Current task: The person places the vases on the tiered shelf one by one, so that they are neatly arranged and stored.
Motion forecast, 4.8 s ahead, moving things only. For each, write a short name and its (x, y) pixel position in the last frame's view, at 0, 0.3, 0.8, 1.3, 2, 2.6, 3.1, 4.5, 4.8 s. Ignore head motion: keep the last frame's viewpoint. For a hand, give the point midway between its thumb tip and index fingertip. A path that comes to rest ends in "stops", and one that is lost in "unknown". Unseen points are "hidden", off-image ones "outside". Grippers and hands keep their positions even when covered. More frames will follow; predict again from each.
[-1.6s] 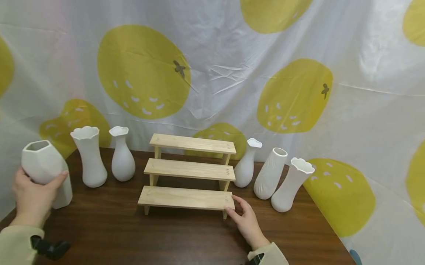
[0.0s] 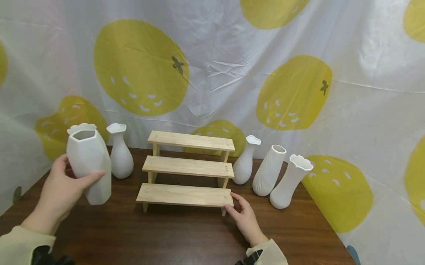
white faceted vase: (90, 165) (111, 163) (130, 162) (145, 163) (163, 162) (171, 164) (175, 165) stops
left hand: (100, 161) (118, 158) (136, 157) (150, 156) (167, 156) (175, 157) (179, 159) (180, 163) (172, 161)

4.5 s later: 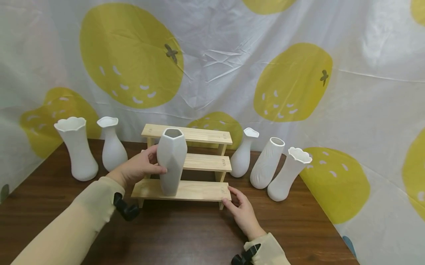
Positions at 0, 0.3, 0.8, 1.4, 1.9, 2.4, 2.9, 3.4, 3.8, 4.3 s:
left hand: (176, 157) (167, 155) (145, 170) (142, 184) stops
right hand: (227, 188) (227, 188) (227, 188) (227, 188) (227, 188) (239, 184) (274, 177) (287, 174) (284, 172) (284, 172)

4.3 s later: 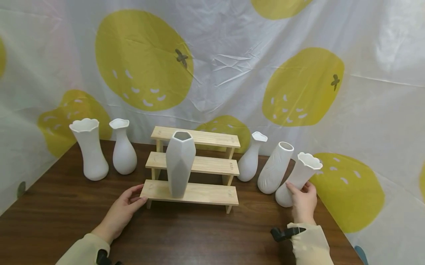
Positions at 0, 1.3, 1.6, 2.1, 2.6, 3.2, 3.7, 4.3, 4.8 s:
white vase with wide scalloped rim: (297, 180) (295, 183) (290, 181) (280, 172) (264, 167) (242, 164) (226, 164) (214, 166) (210, 166)
right hand: (293, 177) (287, 182) (283, 180) (274, 172) (259, 167) (239, 166) (225, 166) (214, 168) (210, 168)

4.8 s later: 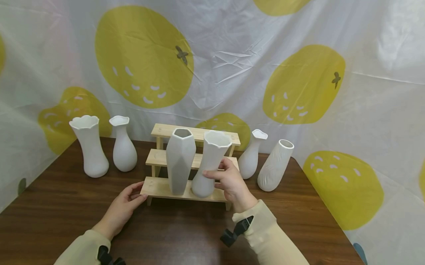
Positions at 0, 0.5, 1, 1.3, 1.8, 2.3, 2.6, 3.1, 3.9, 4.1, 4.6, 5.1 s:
right hand: (210, 165) (209, 165) (207, 165) (207, 165) (207, 165) (207, 165) (211, 167) (224, 169) (251, 171) (254, 171) (266, 171) (275, 171)

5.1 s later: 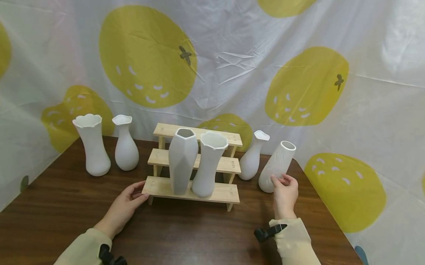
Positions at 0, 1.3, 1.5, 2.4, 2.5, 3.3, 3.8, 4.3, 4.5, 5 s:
right hand: (276, 172) (274, 165) stops

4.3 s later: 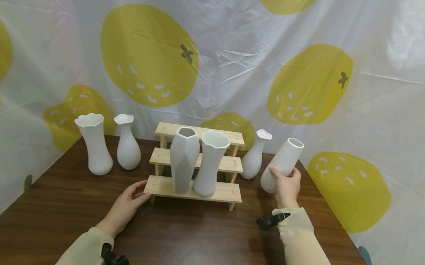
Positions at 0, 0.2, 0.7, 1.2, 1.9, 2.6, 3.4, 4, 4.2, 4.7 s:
white tapered vase with embossed pattern: (283, 164) (283, 164) (282, 163) (279, 159) (270, 150) (257, 141) (240, 137) (233, 134) (233, 133) (229, 132)
right hand: (278, 163) (279, 164) (278, 163) (275, 159) (267, 151) (255, 143) (239, 139) (233, 138) stops

